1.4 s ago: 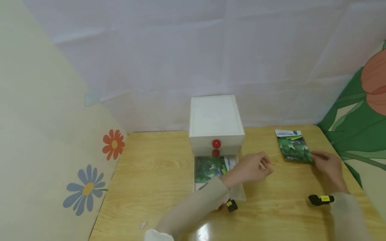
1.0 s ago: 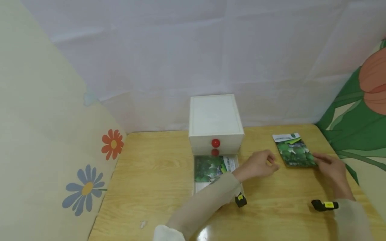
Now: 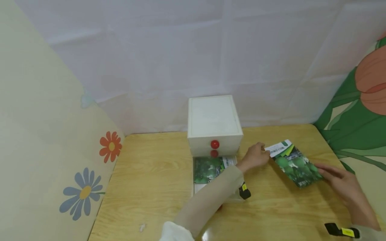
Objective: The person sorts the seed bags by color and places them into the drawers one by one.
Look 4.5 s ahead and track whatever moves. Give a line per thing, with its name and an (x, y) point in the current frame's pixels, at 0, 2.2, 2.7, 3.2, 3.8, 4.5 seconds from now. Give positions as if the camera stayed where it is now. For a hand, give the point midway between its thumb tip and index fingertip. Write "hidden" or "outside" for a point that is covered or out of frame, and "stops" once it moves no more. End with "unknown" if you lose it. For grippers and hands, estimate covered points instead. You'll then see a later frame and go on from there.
green seed bag: (294, 163) (292, 171) (290, 172) (286, 172) (278, 174) (271, 175)
left hand: (272, 149) (270, 161) (269, 164) (264, 166) (255, 171) (247, 173)
right hand: (318, 167) (321, 184) unknown

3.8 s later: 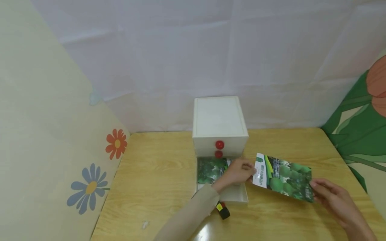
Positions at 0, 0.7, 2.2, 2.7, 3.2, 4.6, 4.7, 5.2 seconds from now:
green seed bag: (283, 177) (276, 178) (249, 179) (242, 180) (236, 181) (225, 186) (224, 185) (222, 182)
left hand: (259, 173) (251, 175) (226, 181) (220, 181) (215, 183) (202, 188) stops
right hand: (315, 185) (306, 184) (275, 182) (268, 182) (263, 184) (251, 197) stops

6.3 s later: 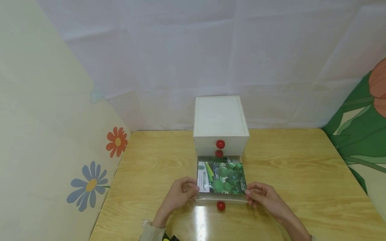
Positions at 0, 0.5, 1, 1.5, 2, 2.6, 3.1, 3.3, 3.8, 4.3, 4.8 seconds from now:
left hand: (200, 189) (200, 190) (199, 191) (199, 190) (200, 193) (199, 191) (196, 169) (193, 157) (195, 135) (198, 133) (198, 134)
right hand: (248, 195) (248, 196) (248, 196) (247, 195) (249, 198) (249, 201) (241, 205) (236, 209) (229, 212) (224, 211) (224, 210)

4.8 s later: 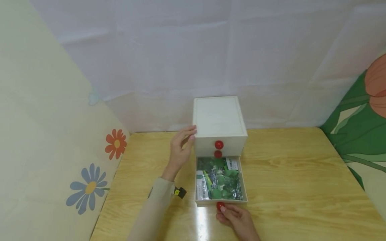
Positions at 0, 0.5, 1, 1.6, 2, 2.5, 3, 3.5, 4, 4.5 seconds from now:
white drawer with red knob: (220, 182) (220, 181) (220, 179) (220, 176) (220, 174) (220, 173) (220, 171) (219, 169) (219, 167) (219, 165)
right hand: (223, 210) (222, 208) (223, 206) (224, 200) (223, 197) (223, 193) (223, 189) (223, 186) (222, 182) (221, 178)

